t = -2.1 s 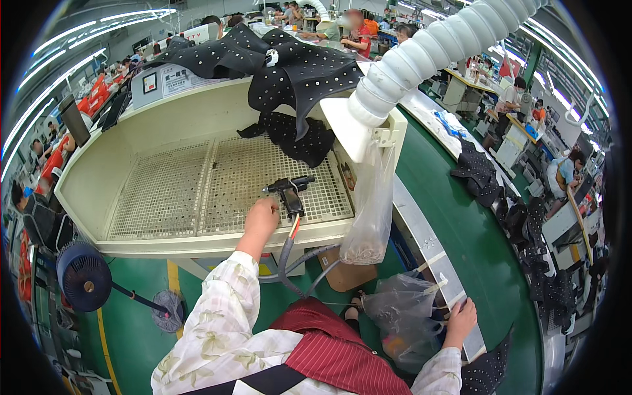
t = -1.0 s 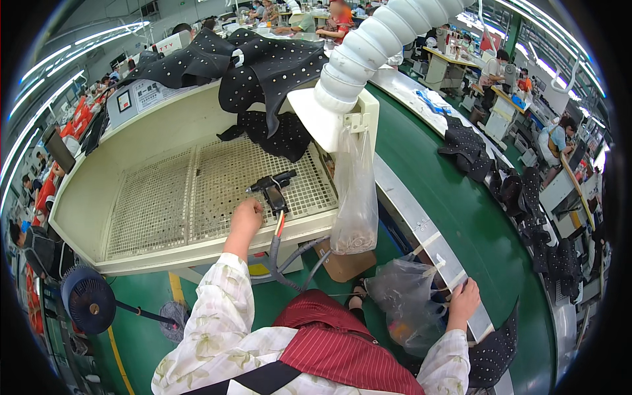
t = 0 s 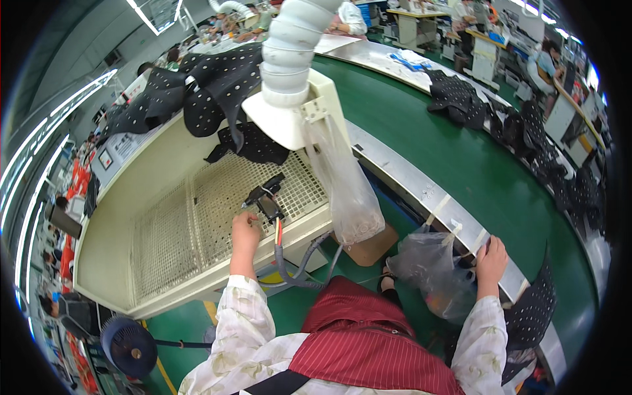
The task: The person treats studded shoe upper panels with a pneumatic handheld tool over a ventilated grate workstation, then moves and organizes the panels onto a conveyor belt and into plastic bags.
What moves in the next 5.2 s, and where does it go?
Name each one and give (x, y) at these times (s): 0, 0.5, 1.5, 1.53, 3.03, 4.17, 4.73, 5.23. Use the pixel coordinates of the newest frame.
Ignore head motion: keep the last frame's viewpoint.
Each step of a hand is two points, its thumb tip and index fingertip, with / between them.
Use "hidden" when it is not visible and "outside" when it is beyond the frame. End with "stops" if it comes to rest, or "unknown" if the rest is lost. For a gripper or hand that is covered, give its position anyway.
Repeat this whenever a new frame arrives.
left hand: (253, 227)/(254, 221) (256, 227)/(252, 223) (243, 227)/(247, 219) (244, 227)/(248, 220) (251, 225)/(249, 221) (243, 206)/(239, 205) unknown

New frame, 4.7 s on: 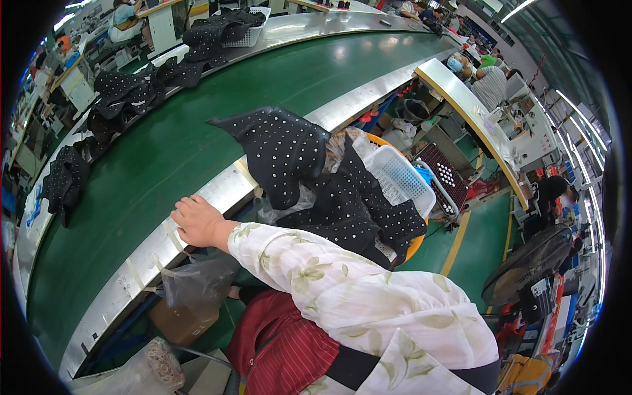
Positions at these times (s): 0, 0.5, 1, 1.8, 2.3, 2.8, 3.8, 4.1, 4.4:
right hand: (182, 231)/(176, 214) (183, 230)/(177, 214) (183, 230)/(177, 213) (181, 230)/(173, 216) (189, 218)/(181, 206) (189, 216)/(181, 204) stops

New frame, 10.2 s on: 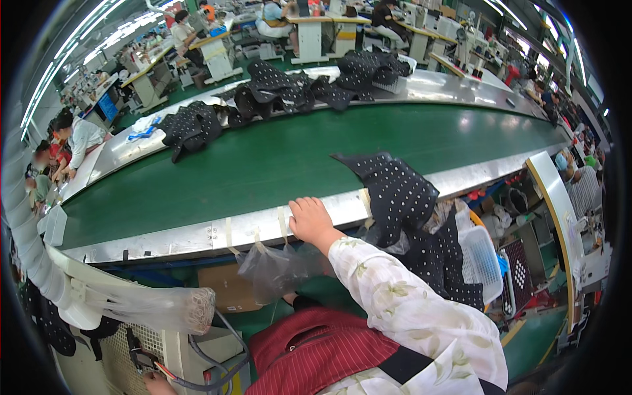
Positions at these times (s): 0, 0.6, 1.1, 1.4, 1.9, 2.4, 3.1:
left hand: (154, 372)/(152, 374) (155, 374)/(152, 376) (154, 369)/(152, 370) (154, 370)/(152, 371) (143, 367)/(132, 362) (153, 381)/(149, 378) unknown

